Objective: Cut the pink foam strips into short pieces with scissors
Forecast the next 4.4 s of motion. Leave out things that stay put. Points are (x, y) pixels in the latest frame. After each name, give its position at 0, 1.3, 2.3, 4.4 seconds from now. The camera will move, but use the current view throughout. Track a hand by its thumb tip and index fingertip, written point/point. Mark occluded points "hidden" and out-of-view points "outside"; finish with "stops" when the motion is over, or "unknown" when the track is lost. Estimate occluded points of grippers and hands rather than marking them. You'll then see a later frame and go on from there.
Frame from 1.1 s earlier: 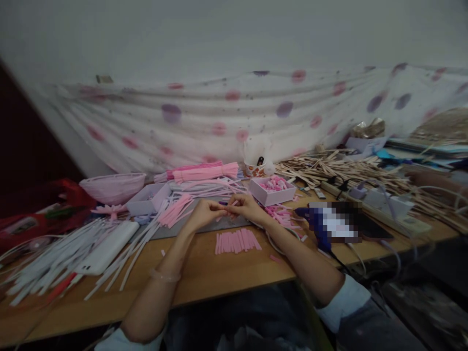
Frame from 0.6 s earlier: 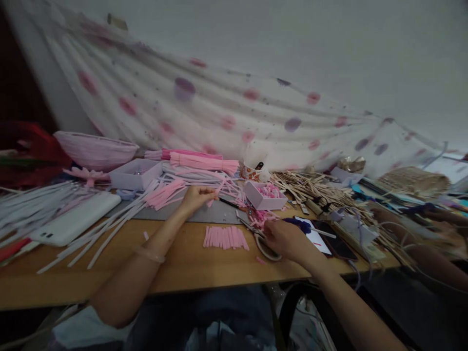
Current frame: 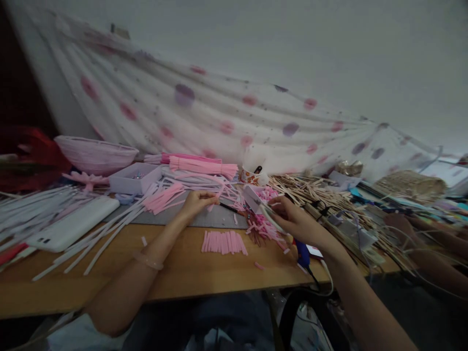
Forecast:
white-handled scissors: (265, 210) (238, 209) (249, 215) (259, 223)
short pink foam piece: (212, 206) (209, 198) (198, 214) (200, 242)
left hand: (220, 199)/(218, 199) (213, 195)/(216, 196) (212, 209)/(204, 211) (236, 185)/(237, 183)
right hand: (268, 215)/(266, 209) (222, 209)/(222, 208) (236, 214)/(237, 214) (250, 223)/(247, 220)

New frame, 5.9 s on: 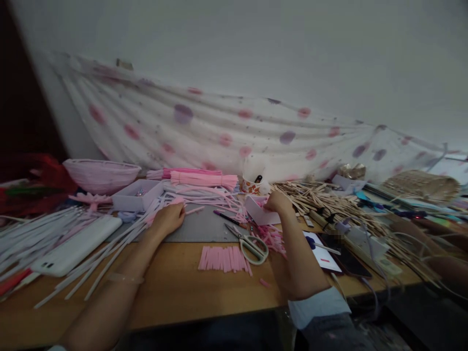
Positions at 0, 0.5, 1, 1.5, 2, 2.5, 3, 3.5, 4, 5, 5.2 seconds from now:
long pink foam strip: (192, 212) (191, 211) (191, 212) (187, 205) (187, 196) (195, 201) (202, 232) (199, 234) (202, 207) (210, 197) (206, 199)
short pink foam piece: (203, 257) (203, 257) (203, 257) (203, 257) (203, 257) (203, 257) (203, 257) (197, 255) (193, 227) (212, 215) (214, 214)
left hand: (183, 214)/(182, 215) (184, 214)/(182, 216) (184, 214)/(182, 217) (182, 209)/(185, 206) (185, 201)/(184, 199) (196, 205)/(194, 209) (209, 248)/(195, 249) (204, 247)/(187, 248) (212, 214)/(204, 222) (208, 206)/(206, 208) (209, 210)/(206, 209)
right hand: (266, 207)/(268, 203) (271, 207)/(268, 204) (267, 208)/(267, 203) (280, 216)/(275, 214) (204, 246)/(208, 238) (204, 255)/(204, 250) (207, 244)/(208, 245) (207, 251)/(202, 251) (205, 228)/(206, 230) (207, 225)/(207, 226) (209, 224)/(211, 226)

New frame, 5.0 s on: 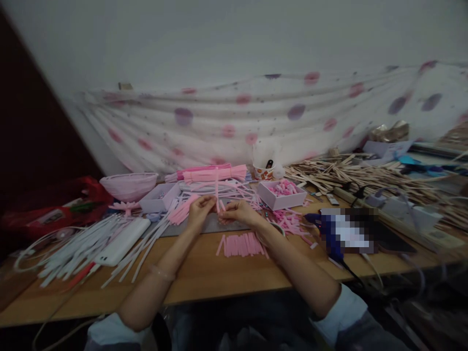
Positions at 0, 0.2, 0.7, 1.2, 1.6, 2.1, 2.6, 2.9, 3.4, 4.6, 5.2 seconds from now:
long pink foam strip: (217, 190) (215, 192) (214, 193) (216, 194) (215, 193) (207, 194) (208, 193) (211, 194) (212, 194) (214, 192) (209, 190)
right hand: (218, 216)/(219, 218) (219, 215)/(223, 217) (222, 215)/(223, 218) (219, 213)/(219, 218) (219, 216)/(220, 220) (221, 216)/(224, 220) (220, 221)/(223, 222) (222, 219)/(227, 223) (221, 217)/(225, 222) (218, 214)/(222, 221) (220, 215)/(220, 218)

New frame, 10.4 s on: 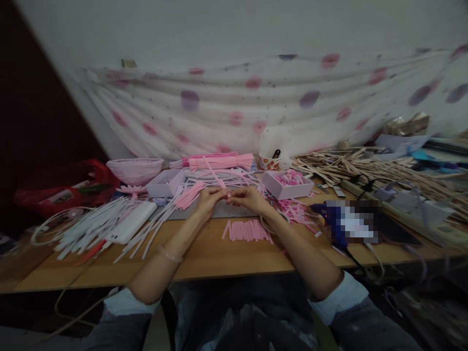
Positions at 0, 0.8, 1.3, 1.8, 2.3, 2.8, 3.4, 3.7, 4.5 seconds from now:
white-handled scissors: (272, 218) (272, 218) (272, 218) (272, 218) (262, 214) (264, 188) (238, 194) (240, 196) (238, 200)
long pink foam strip: (217, 178) (220, 174) (217, 175) (218, 175) (221, 180) (220, 179) (223, 173) (226, 180) (232, 178)
right hand: (227, 201)/(227, 203) (227, 203)/(229, 204) (227, 204)/(228, 202) (225, 199)/(229, 204) (276, 221)/(276, 221) (270, 197)/(266, 191) (238, 217)/(233, 187) (237, 214)/(234, 190) (236, 201)/(236, 202)

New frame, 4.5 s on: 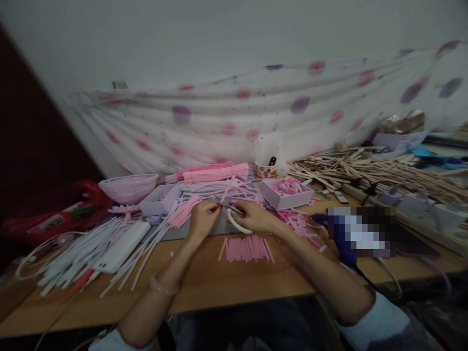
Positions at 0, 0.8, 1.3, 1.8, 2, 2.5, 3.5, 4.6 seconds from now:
white-handled scissors: (233, 215) (244, 205) (247, 212) (251, 220) stops
short pink foam piece: hidden (219, 217) (213, 249) (215, 250) (209, 243) (203, 204) (236, 210) (232, 204)
left hand: (220, 208)/(224, 210) (224, 207)/(223, 209) (222, 240)/(217, 244) (226, 245)/(221, 243) (220, 238)/(218, 235) (208, 194)/(206, 194) (238, 202)/(234, 203) (233, 200)/(235, 201)
right hand: (231, 217)/(232, 218) (237, 205)/(239, 209) (251, 213)/(251, 213) (254, 213)/(253, 213) (252, 197)/(248, 198) (231, 197)/(229, 196) (234, 201)/(235, 200) (230, 209)/(229, 213)

